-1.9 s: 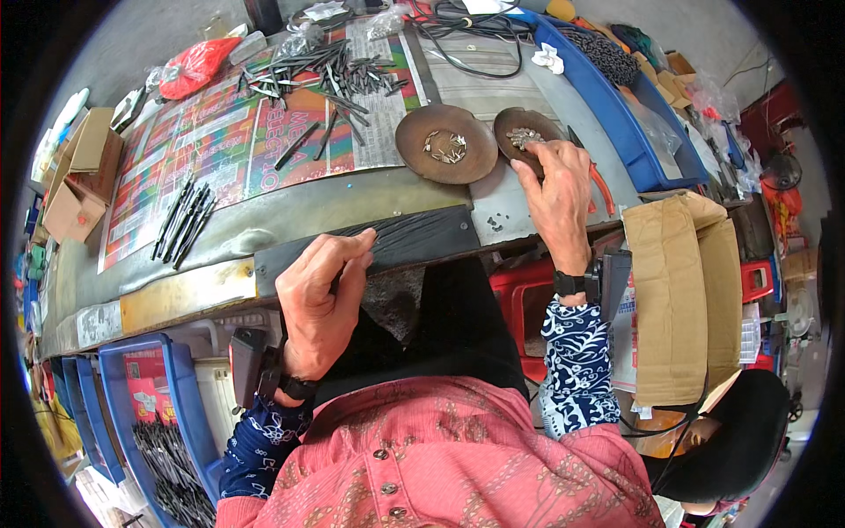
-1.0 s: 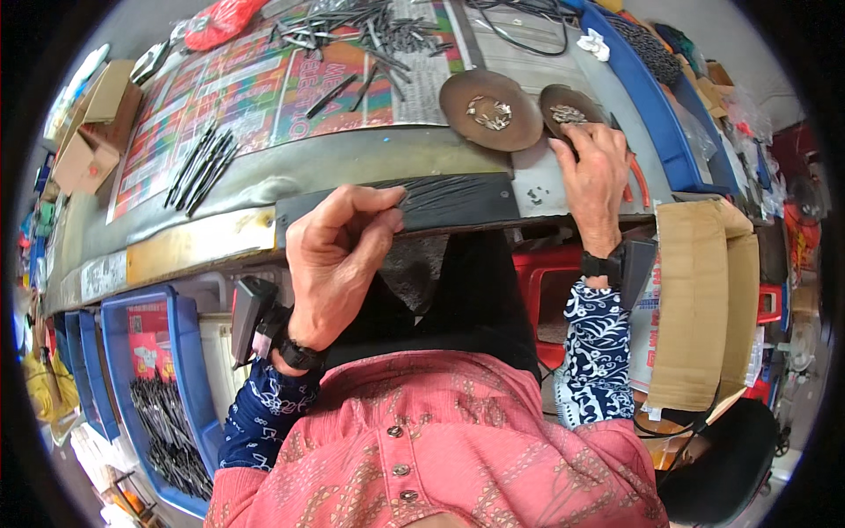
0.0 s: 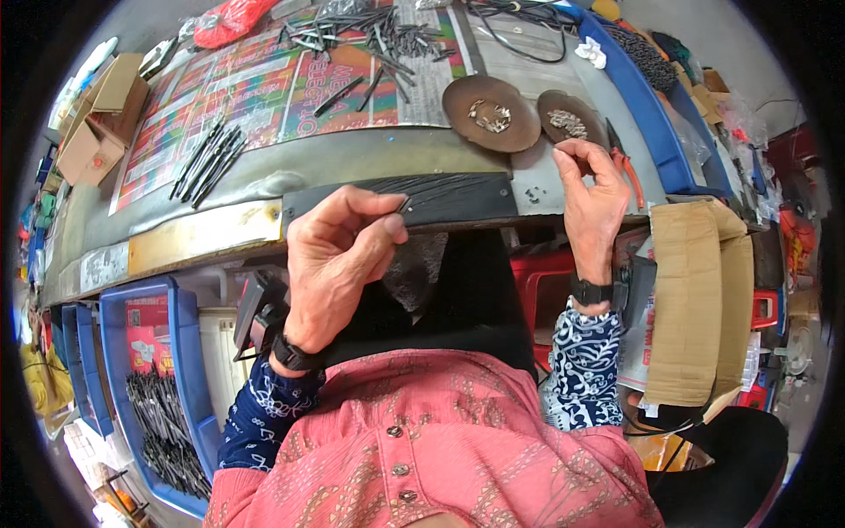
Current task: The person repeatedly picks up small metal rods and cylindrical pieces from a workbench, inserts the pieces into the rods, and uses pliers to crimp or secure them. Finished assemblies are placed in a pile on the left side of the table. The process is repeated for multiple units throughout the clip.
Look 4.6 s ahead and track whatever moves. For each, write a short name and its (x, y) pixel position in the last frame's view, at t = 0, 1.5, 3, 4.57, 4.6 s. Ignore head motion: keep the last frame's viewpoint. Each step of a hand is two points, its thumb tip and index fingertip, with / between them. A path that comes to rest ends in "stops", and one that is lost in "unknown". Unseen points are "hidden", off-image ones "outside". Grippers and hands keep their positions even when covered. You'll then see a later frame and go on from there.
long black rod: (403, 206) (414, 238) (402, 227) (372, 192) (373, 193)
small silver metal piece: (553, 147) (419, 245) (410, 231) (378, 188) (379, 189)
left hand: (393, 219)/(400, 204) (397, 248)/(406, 237) (392, 244)/(398, 226) (367, 207)/(365, 191) (368, 209)/(366, 193)
right hand: (558, 153)/(561, 147) (428, 239)/(449, 217) (414, 193)/(442, 146) (454, 53)/(461, 52) (452, 51)/(459, 49)

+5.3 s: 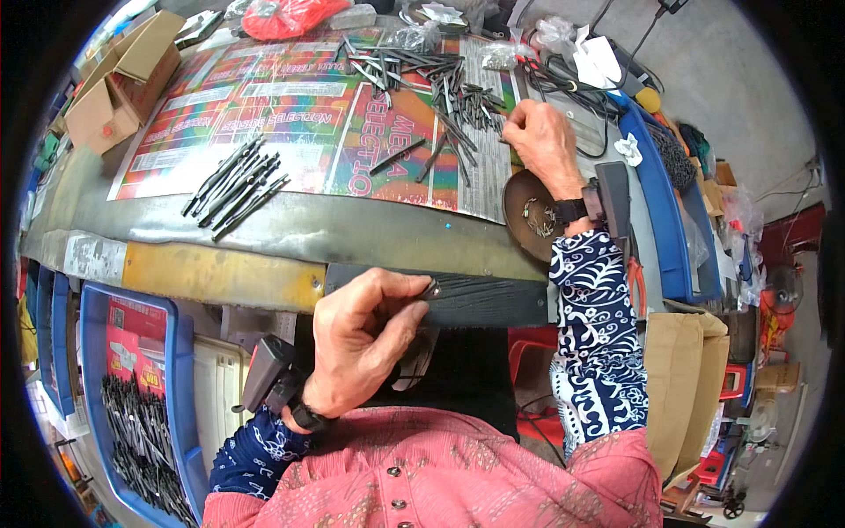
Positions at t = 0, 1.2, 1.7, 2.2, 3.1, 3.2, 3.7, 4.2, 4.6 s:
orange-handled pliers: (635, 275) (635, 275) (635, 275) (635, 275) (635, 275) (635, 275) (634, 267) (639, 273) (636, 309)
long black rod: (430, 289) (460, 326) (458, 348) (456, 345) (463, 335) (466, 332) (457, 311) (475, 293) (474, 295)
small silver metal piece: (436, 288) (465, 323) (465, 345) (461, 342) (467, 332) (470, 329) (460, 314) (483, 294) (481, 298)
short black lever piece: (503, 135) (470, 331) (485, 344) (476, 342) (477, 329) (480, 324) (479, 294) (496, 277) (496, 281)
left hand: (416, 303)/(423, 283) (458, 338)/(453, 315) (451, 359)/(445, 348) (449, 359)/(444, 348) (450, 348)/(449, 347) (452, 344)/(451, 342) (446, 325)/(448, 311) (468, 305)/(470, 291) (468, 308)/(465, 295)
right hand: (509, 125)/(514, 125) (478, 343)/(480, 324) (511, 331)/(503, 322) (496, 328)/(490, 316) (488, 318)/(492, 311) (491, 322)/(496, 303) (625, 274)/(643, 267) (635, 275)/(652, 270) (608, 335)/(635, 316)

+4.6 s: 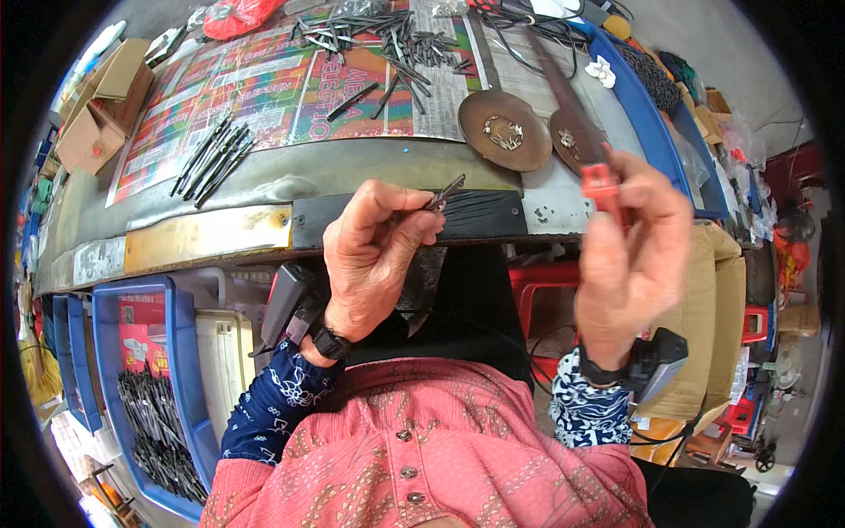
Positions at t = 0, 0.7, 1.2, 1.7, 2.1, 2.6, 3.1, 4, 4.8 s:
orange-handled pliers: (597, 172) (678, 219) (602, 180) (625, 184) (620, 176) (620, 177) (618, 175) (630, 174) (630, 174)
long black rod: (433, 203) (425, 209) (423, 211) (379, 226) (349, 230) hidden hidden (219, 154) hidden
short black lever piece: (453, 186) (444, 195) (441, 197) (398, 212) (365, 221) hidden hidden hidden hidden
left hand: (429, 218)/(423, 204) (422, 220)/(416, 212) (415, 224)/(417, 212) (368, 235)/(371, 223) (334, 242)/(340, 232) (377, 233)/(387, 229) (374, 213)/(376, 209) (214, 161)/(214, 157) (291, 160)/(288, 150)
right hand: (577, 212)/(605, 188) (611, 243)/(623, 214) (589, 199)/(596, 207) (615, 191)/(628, 201) (611, 184)/(625, 189) (614, 182)/(628, 180) (614, 180)/(629, 178) (516, 172)/(534, 148) (506, 171)/(527, 146)

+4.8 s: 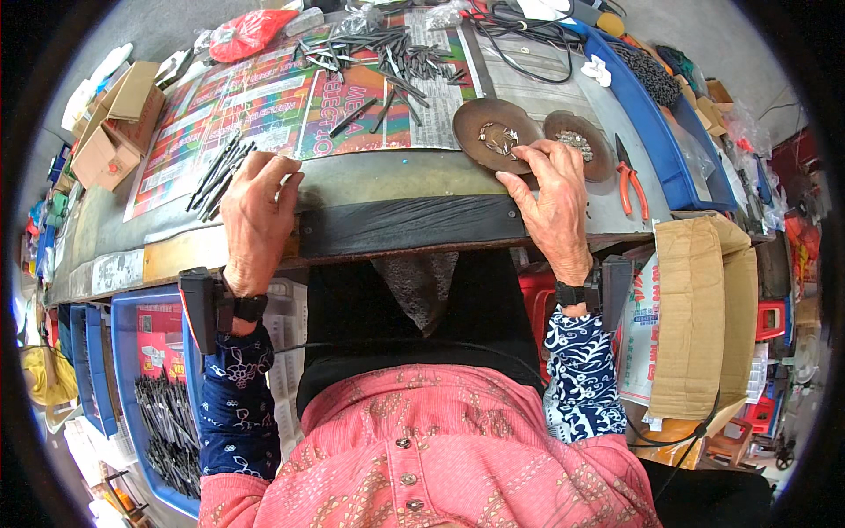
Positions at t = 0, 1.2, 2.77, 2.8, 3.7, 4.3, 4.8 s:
long black rod: (353, 117) (358, 112) (428, 230) (428, 231) (435, 242) (454, 231) (428, 207)
left hand: (297, 177)/(293, 168) (351, 115)/(343, 111) (417, 258)/(423, 241) (417, 258)/(422, 241) (418, 273)/(425, 255) (433, 239)/(445, 221) (412, 224)/(424, 208)
right hand: (501, 177)/(520, 152) (512, 180)/(517, 171) (450, 227)/(452, 204) (449, 226)/(452, 204) (446, 235)/(447, 213) (466, 232)/(466, 219) (563, 170)/(581, 153)

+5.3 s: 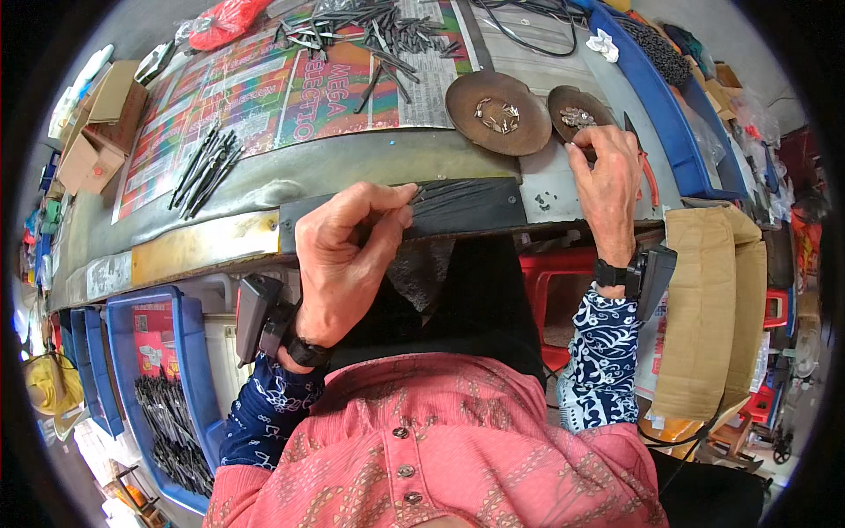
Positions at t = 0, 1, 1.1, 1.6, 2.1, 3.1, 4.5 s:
long black rod: (413, 197) (414, 228) (414, 229) (418, 234) (417, 235) (410, 235) (397, 232)
left hand: (399, 215)/(408, 199) (402, 243)/(409, 225) (402, 244)/(409, 227) (410, 250)/(414, 234) (409, 250)/(416, 234) (398, 252)/(406, 237) (391, 249)/(391, 238)
right hand: (570, 147)/(579, 144) (428, 245)/(430, 225) (427, 243)/(430, 227) (430, 243)/(434, 234) (427, 243)/(431, 234) (418, 242)/(432, 223) (413, 244)/(416, 228)

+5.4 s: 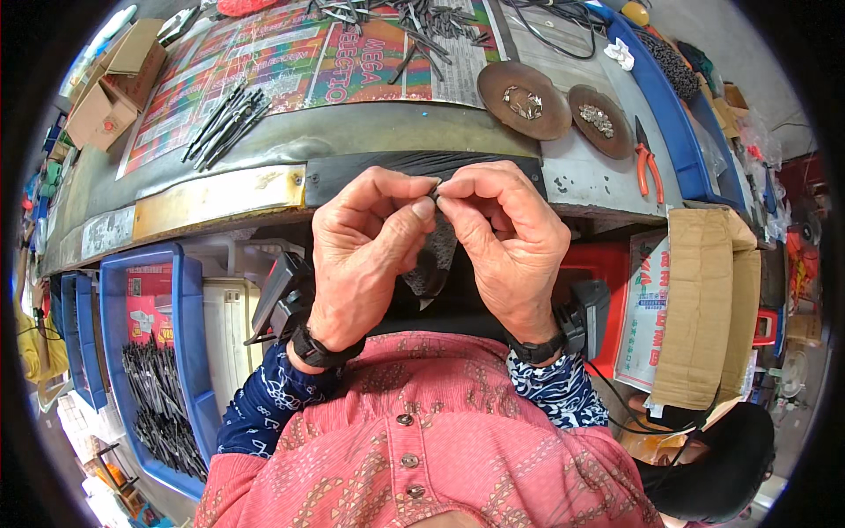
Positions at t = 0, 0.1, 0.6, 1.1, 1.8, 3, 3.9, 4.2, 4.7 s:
long black rod: (433, 193) (433, 194) (438, 195) (437, 206) (440, 198) (431, 197) (415, 191) (400, 164) (398, 158)
small silver metal piece: (441, 193) (442, 193) (443, 192) (442, 209) (448, 203) (439, 202) (422, 194) (405, 161) (403, 153)
left hand: (426, 204)/(427, 190) (427, 207)/(431, 193) (429, 212)/(434, 196) (410, 219)/(422, 211) (427, 215)/(433, 201) (419, 214)/(424, 201) (409, 207)/(413, 189) (393, 180)/(398, 164) (390, 174)/(393, 161)
right hand: (448, 201)/(449, 187) (446, 203)/(446, 189) (444, 203)/(453, 180) (445, 208)/(475, 185) (450, 207)/(463, 191) (449, 190)/(465, 187) (481, 155)/(496, 144) (536, 92)/(541, 90) (500, 47)/(501, 44)

